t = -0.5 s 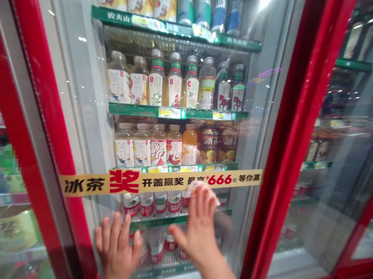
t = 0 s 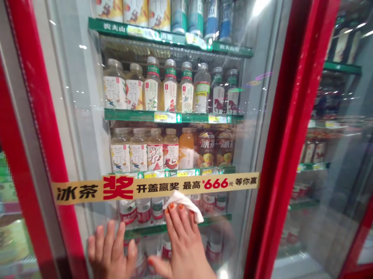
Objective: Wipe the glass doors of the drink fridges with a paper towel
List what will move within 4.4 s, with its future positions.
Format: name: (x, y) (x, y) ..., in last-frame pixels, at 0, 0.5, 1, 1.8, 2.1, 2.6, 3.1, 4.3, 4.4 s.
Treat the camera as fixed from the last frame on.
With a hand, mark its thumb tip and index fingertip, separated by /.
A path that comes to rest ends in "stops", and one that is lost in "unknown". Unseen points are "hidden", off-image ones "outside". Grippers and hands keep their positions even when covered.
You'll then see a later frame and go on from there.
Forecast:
white paper towel: (184, 206) (190, 191) (217, 193) (238, 177) (195, 199) (194, 200) (200, 208) (226, 187) (182, 200)
left hand: (132, 235)/(124, 227) (132, 235)/(123, 227) (132, 235)/(122, 227) (132, 236)/(122, 228) (125, 228)/(120, 221) (133, 209)/(122, 195) stops
right hand: (167, 244)/(180, 206) (164, 231)/(174, 196) (209, 209)/(204, 195) (222, 200)/(235, 173) (185, 218)/(193, 188) (179, 224)/(189, 195) (178, 235)/(187, 209) (194, 203)/(213, 182) (162, 224)/(174, 195)

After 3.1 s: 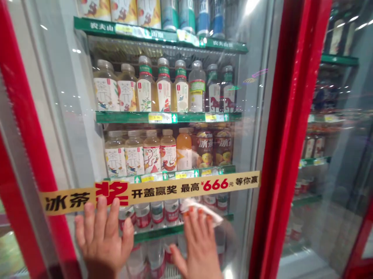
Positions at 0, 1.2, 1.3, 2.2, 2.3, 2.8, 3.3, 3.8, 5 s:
white paper towel: (200, 212) (225, 189) (180, 204) (223, 189) (203, 198) (245, 183) (246, 186) (141, 206) (131, 186)
left hand: (129, 217)/(116, 204) (130, 217)/(116, 203) (129, 217)/(116, 204) (129, 218)/(115, 204) (129, 218)/(115, 204) (129, 217)/(116, 203) (128, 218)/(115, 205) (118, 238)/(115, 202) (142, 192)/(121, 169)
right hand: (178, 241)/(186, 213) (193, 207)/(212, 184) (159, 230)/(171, 199) (191, 205)/(214, 184) (179, 218)/(195, 192) (216, 192)/(240, 173) (208, 198)/(227, 178) (127, 242)/(115, 217) (215, 201)/(221, 184)

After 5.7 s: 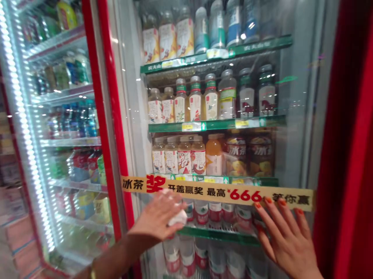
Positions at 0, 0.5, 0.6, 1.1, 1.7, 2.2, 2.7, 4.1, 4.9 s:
white paper towel: (175, 215) (158, 176) (146, 152) (155, 171) (177, 249) (178, 256) (202, 233) (246, 220) (225, 244)
left hand: (179, 211)/(183, 193) (168, 185)/(162, 163) (165, 166)/(152, 144) (169, 184)/(159, 165) (182, 243)/(173, 227) (184, 253)/(171, 238) (224, 259)/(214, 221) (175, 204)/(172, 191) (176, 204)/(171, 191)
right hand: (255, 223)/(259, 206) (259, 225)/(265, 208) (259, 225)/(264, 207) (258, 224)/(263, 207) (260, 223)/(264, 208) (260, 221)/(263, 207) (260, 223)/(264, 208) (215, 225)/(213, 202) (200, 244)/(213, 224)

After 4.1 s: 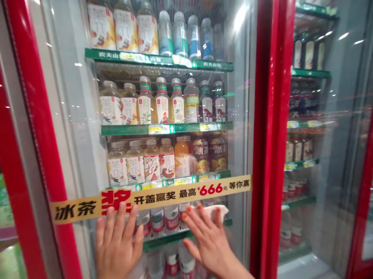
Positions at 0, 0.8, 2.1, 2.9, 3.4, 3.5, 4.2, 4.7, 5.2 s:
white paper towel: (211, 214) (195, 244) (200, 254) (233, 194) (216, 195) (209, 213) (228, 184) (222, 190) (192, 209)
left hand: (140, 221)/(136, 207) (141, 222)/(135, 207) (141, 224)/(134, 208) (141, 223)/(135, 209) (140, 223)/(134, 210) (141, 224)/(135, 210) (145, 224)/(135, 209) (144, 226)/(134, 211) (133, 234)/(120, 220)
right hand: (185, 229)/(183, 207) (170, 256)/(183, 229) (179, 275)/(186, 244) (201, 195)/(220, 176) (192, 209)/(205, 185) (186, 227)/(190, 199) (198, 198)/(213, 171) (197, 207)/(207, 180) (173, 240)/(161, 206)

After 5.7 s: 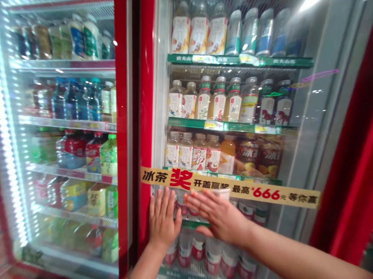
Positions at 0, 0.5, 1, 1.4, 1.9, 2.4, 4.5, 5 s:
white paper towel: (214, 197) (201, 151) (283, 174) (305, 215) (254, 249) (224, 233) (204, 200) (195, 190)
left hand: (177, 206)/(174, 192) (171, 214)/(166, 201) (182, 209)/(183, 195) (187, 209)/(189, 195) (187, 208)/(189, 195) (185, 209)/(188, 197) (204, 207)/(214, 190) (203, 200)/(206, 179)
right hand: (193, 224)/(185, 196) (167, 182)/(163, 157) (239, 181)/(260, 161) (265, 213)/(286, 201) (229, 245)/(248, 234) (203, 241)/(215, 219) (262, 229)/(274, 220) unknown

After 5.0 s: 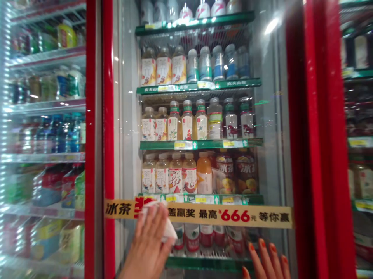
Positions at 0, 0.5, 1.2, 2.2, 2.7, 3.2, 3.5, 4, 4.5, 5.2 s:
white paper towel: (159, 219) (132, 210) (159, 240) (130, 216) (147, 214) (233, 220) (247, 198) (210, 202) (202, 198) (219, 131)
left hand: (171, 229)/(169, 204) (152, 219)/(141, 198) (170, 244)/(173, 222) (156, 229)/(135, 211) (171, 225)/(146, 207) (200, 253)/(195, 224) (157, 233)/(149, 215) stops

